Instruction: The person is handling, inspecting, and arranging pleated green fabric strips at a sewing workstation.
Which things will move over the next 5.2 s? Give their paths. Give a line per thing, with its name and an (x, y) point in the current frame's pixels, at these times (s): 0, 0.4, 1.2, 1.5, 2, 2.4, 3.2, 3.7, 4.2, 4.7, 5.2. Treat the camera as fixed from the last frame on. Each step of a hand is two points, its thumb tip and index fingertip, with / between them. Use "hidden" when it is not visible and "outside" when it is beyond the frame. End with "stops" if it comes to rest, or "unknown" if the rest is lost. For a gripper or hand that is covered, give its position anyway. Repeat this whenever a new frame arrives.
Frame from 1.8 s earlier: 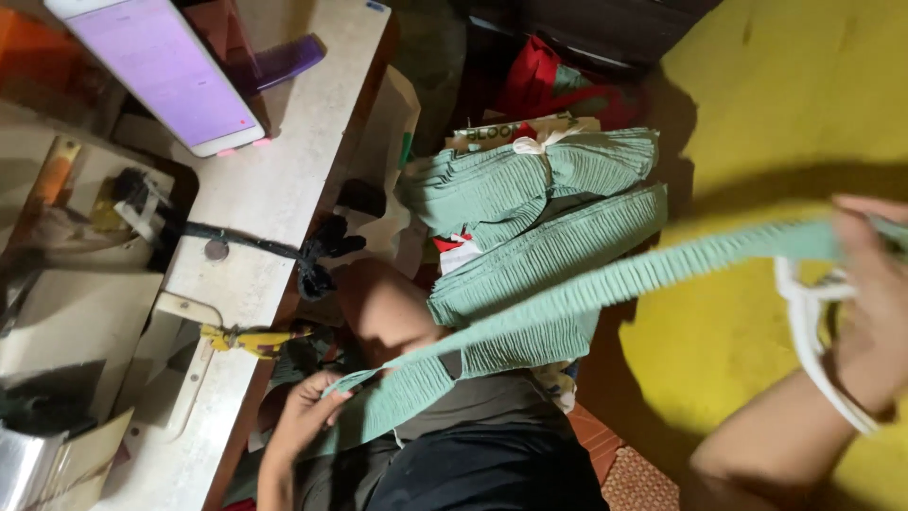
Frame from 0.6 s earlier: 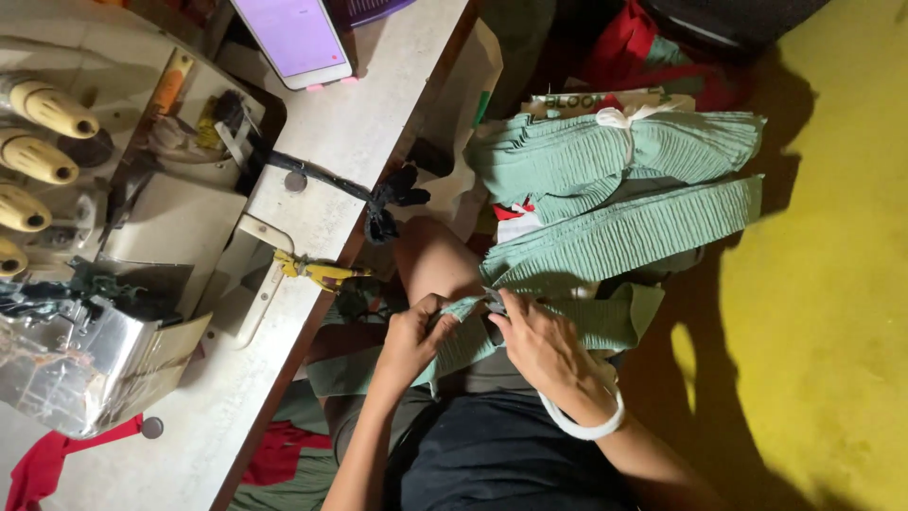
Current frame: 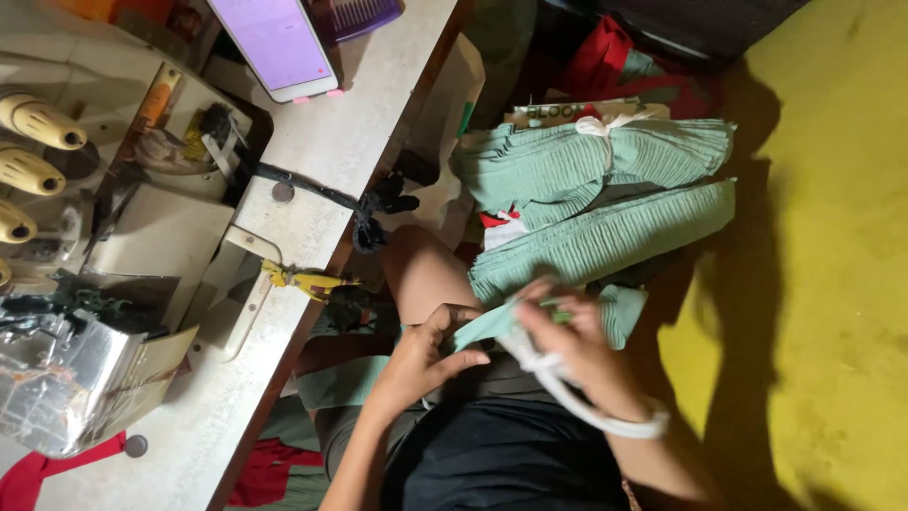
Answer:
green-handled thread snips: (559, 315) (626, 270) (737, 196) (490, 308) (484, 316) (495, 307) (677, 207) (761, 160) (744, 139) (621, 213) (485, 293)
pleated green fabric strip: (485, 328) (672, 295) (602, 229) (602, 229) (602, 229) (602, 229) (602, 229) hidden hidden hidden hidden
pleated green fabric strip: hidden hidden (432, 308) (439, 325) (442, 332) (442, 323) (650, 304) (600, 222) (585, 217) (616, 237) (616, 237)
pleated green fabric strip: hidden hidden hidden hidden hidden hidden hidden (426, 307) (422, 312) (448, 315) (441, 331)
left hand: (484, 359)/(474, 327) (396, 346)/(382, 335) (422, 298)/(418, 309) (441, 311)/(425, 331) (440, 321)/(432, 338) (437, 323)/(441, 337) (390, 336)/(390, 331) (401, 302)/(401, 311) (395, 307)/(402, 312) (448, 307)/(435, 322) (448, 318)/(435, 335)
right hand: (527, 316)/(523, 302) outside/(906, 243) (710, 175)/(750, 170) (498, 319)/(498, 294) (493, 326)/(493, 303) (485, 320)/(490, 285) unknown

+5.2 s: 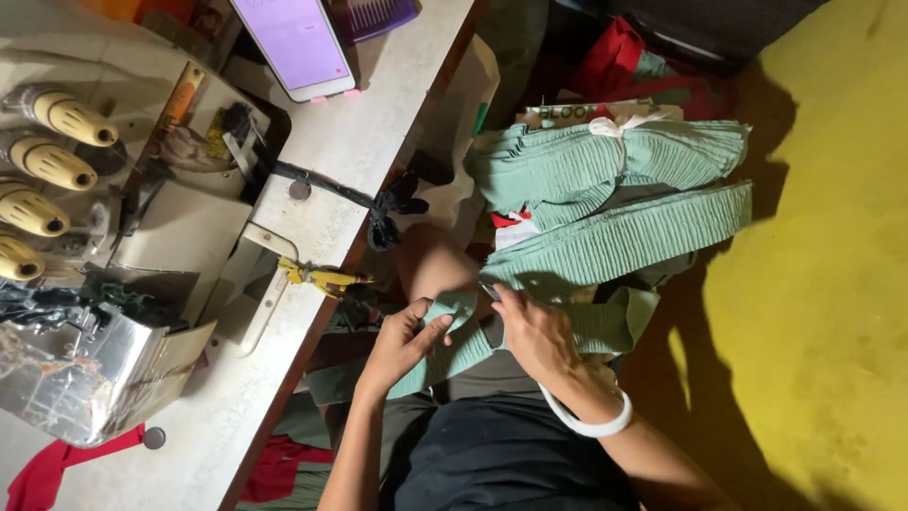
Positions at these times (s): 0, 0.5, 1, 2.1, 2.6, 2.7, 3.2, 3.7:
green-handled thread snips: (491, 292) (652, 244) (876, 177) (488, 294) (583, 305) (735, 275) (883, 170) (793, 162)
pleated green fabric strip: (447, 334) (497, 333) (654, 227) (609, 226) (609, 226) (609, 226) hidden hidden
pleated green fabric strip: hidden hidden (424, 333) (448, 333) (495, 331) (547, 310) (638, 215) (613, 226)
left hand: (454, 318)/(441, 335) (471, 342)/(478, 341) (414, 315)/(414, 324) (455, 316)/(452, 321) (474, 348)/(471, 353) (452, 352)/(447, 355) (413, 313)/(413, 323) (413, 313)/(419, 318)
right hand: (494, 304)/(495, 288) (532, 334)/(525, 320) (859, 163)/(879, 159) (488, 308)/(495, 288) (544, 310)/(542, 301) (709, 281)/(717, 267) (867, 143)/(889, 165) (770, 149)/(791, 161)

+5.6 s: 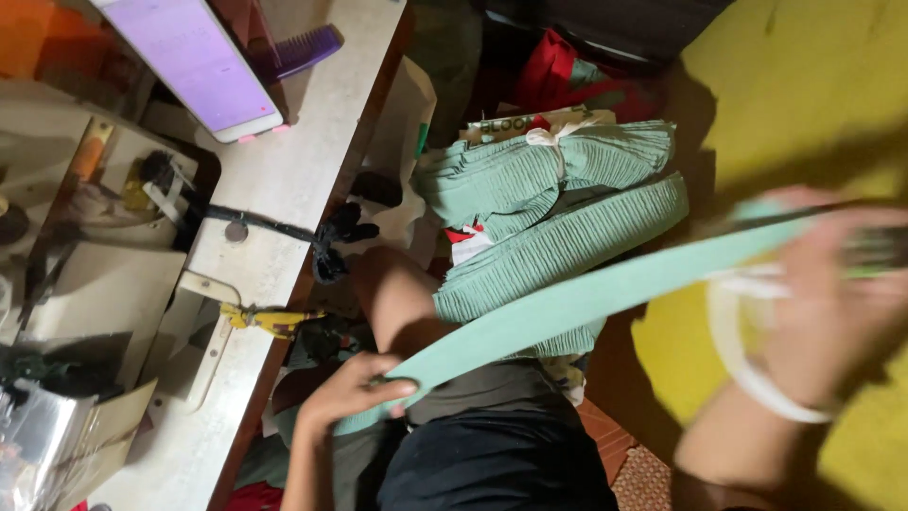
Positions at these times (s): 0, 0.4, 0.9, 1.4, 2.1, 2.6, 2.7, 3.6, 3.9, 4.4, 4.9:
green-handled thread snips: (868, 255) (789, 186) (691, 213) (460, 331) (903, 304) (723, 189) (712, 197) (476, 348) (729, 278) (784, 192) (620, 255)
pleated green fabric strip: (582, 298) (596, 248) (565, 257) (565, 257) (565, 257) hidden hidden hidden hidden hidden hidden
pleated green fabric strip: hidden (403, 375) (407, 364) (424, 374) (617, 331) (574, 251) (565, 252) (561, 253) (561, 253) hidden hidden
pleated green fabric strip: hidden hidden hidden hidden hidden (404, 367) (407, 365) (426, 375) (525, 333) (601, 244) (573, 243)
left hand: (412, 391)/(409, 395) (388, 357)/(393, 369) (408, 338)/(399, 351) (437, 354)/(411, 377) (381, 404)/(372, 416) (402, 337)/(403, 348) (406, 336)/(403, 350) (432, 365)/(413, 386) (407, 396)/(379, 405) (389, 340)/(394, 352) (413, 337)/(412, 350)
right hand: (794, 242)/(806, 249) (765, 175)/(792, 175) (640, 207)/(686, 195) (465, 344)/(466, 326) (857, 260)/(878, 252) (711, 181)/(731, 175) (693, 187)/(730, 173) (448, 369)/(449, 325) (680, 279)/(698, 264) (771, 173)/(789, 183) (576, 259)/(583, 246)

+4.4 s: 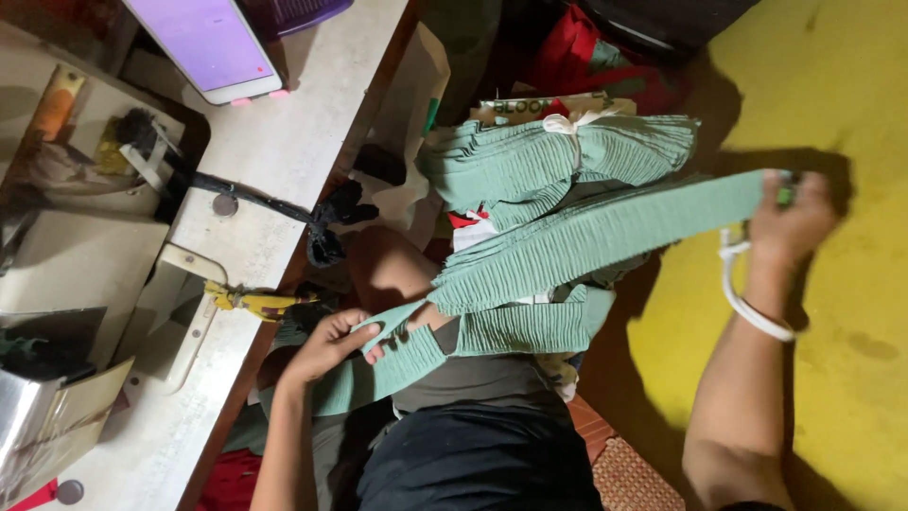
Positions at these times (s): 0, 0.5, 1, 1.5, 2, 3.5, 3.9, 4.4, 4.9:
green-handled thread snips: (785, 193) (617, 251) (447, 310) hidden hidden (459, 317) (485, 346) (716, 331) (775, 199)
pleated green fabric strip: (596, 237) (570, 237) (570, 237) (570, 237) hidden hidden hidden hidden hidden
pleated green fabric strip: (386, 355) (392, 350) (387, 359) (486, 336) (617, 240) (554, 245) (554, 245) (554, 245) hidden
pleated green fabric strip: hidden hidden hidden hidden (377, 356) (381, 364) (428, 352) (549, 334) (605, 243)
left hand: (376, 330)/(380, 342) (401, 329)/(400, 341) (405, 342)/(400, 360) (424, 385)/(421, 391) (365, 357)/(368, 364) (389, 351)/(384, 372) (432, 376)/(414, 378) (400, 383)/(392, 389) (369, 336)/(370, 343)
right hand: (774, 172)/(791, 184) (572, 253)/(580, 240) (444, 325)/(449, 300) (553, 307)/(543, 294) (799, 171)/(811, 177) (459, 329)/(459, 306) (491, 328)/(473, 354) (709, 307)/(703, 289) (764, 174)/(772, 191)

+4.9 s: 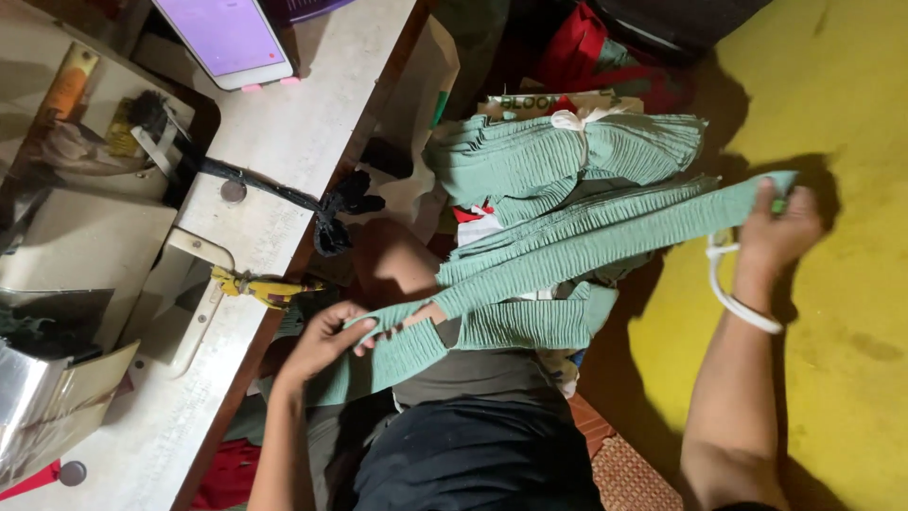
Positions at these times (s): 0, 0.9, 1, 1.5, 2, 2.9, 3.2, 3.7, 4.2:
green-handled thread snips: (779, 204) (458, 310) (446, 308) (471, 314) (528, 291) (635, 249) (441, 315) (471, 321) (841, 251)
pleated green fabric strip: (610, 243) (573, 241) (573, 241) (573, 241) (573, 241) hidden hidden hidden hidden
pleated green fabric strip: (386, 348) (390, 355) (389, 358) (404, 344) (592, 297) (556, 247) stops
pleated green fabric strip: hidden hidden hidden hidden hidden (395, 340) (399, 338) (407, 333) (579, 275)
left hand: (371, 327)/(372, 334) (388, 323)/(391, 325) (387, 326)/(390, 327) (410, 342)/(409, 335) (358, 364)/(363, 353) (387, 322)/(393, 305) (393, 323)/(398, 308) (410, 335)/(399, 329) (352, 351)/(358, 324)
right hand: (770, 180)/(777, 196) (474, 328)/(470, 297) (452, 325)/(456, 296) (453, 323)/(456, 323) (877, 239)/(887, 218) (601, 235)/(640, 224) (443, 330)/(449, 302) (439, 321)/(445, 298) (800, 220)/(808, 215)

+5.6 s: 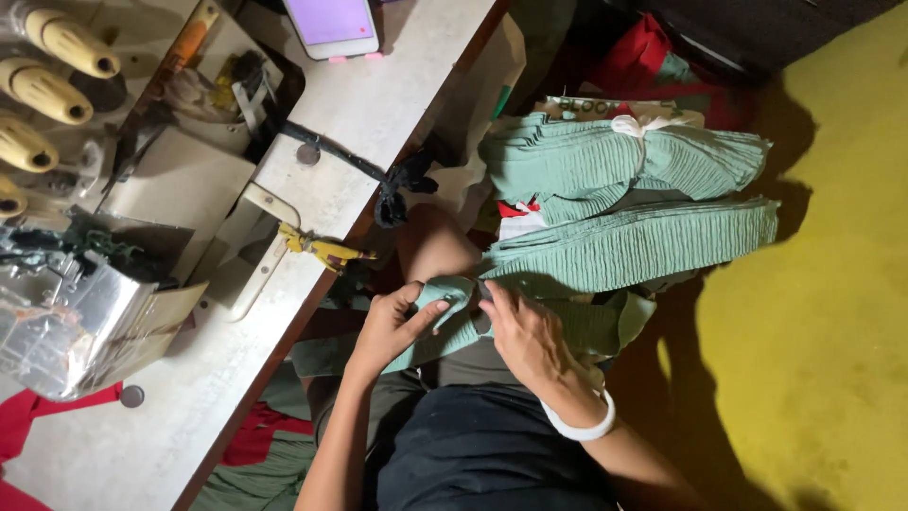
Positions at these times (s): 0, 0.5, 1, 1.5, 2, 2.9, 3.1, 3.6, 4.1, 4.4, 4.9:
green-handled thread snips: (484, 292) (600, 265) (709, 239) (812, 215) (549, 284) (475, 293) (481, 292) (683, 291) (841, 217) (799, 217) (504, 289)
pleated green fabric strip: (445, 312) (482, 336) (717, 274) (631, 251) (626, 244) (626, 244) (626, 244) (626, 244) hidden hidden hidden
pleated green fabric strip: hidden hidden (431, 333) (424, 316) (429, 324) (434, 328) (430, 329) (539, 309) (632, 253) (617, 250) (634, 241)
pleated green fabric strip: hidden hidden hidden hidden hidden hidden hidden hidden (415, 329) (433, 318) (439, 314)
left hand: (452, 303)/(427, 319) (473, 328)/(473, 331) (403, 332)/(396, 342) (390, 298)/(394, 301) (412, 318)/(416, 316) (418, 327)/(423, 326) (415, 330)/(422, 327) (452, 348)/(446, 351) (402, 307)/(402, 324) (428, 285)/(427, 300) (437, 286)/(434, 303)
right hand: (481, 303)/(488, 281) (505, 328)/(505, 321) outside (799, 205)/(810, 211) (565, 292)/(566, 271) (478, 311)/(485, 290) (478, 308)/(488, 284) (656, 288)/(682, 265) (810, 206)/(856, 206) (771, 209)/(819, 200) (503, 302)/(509, 279)

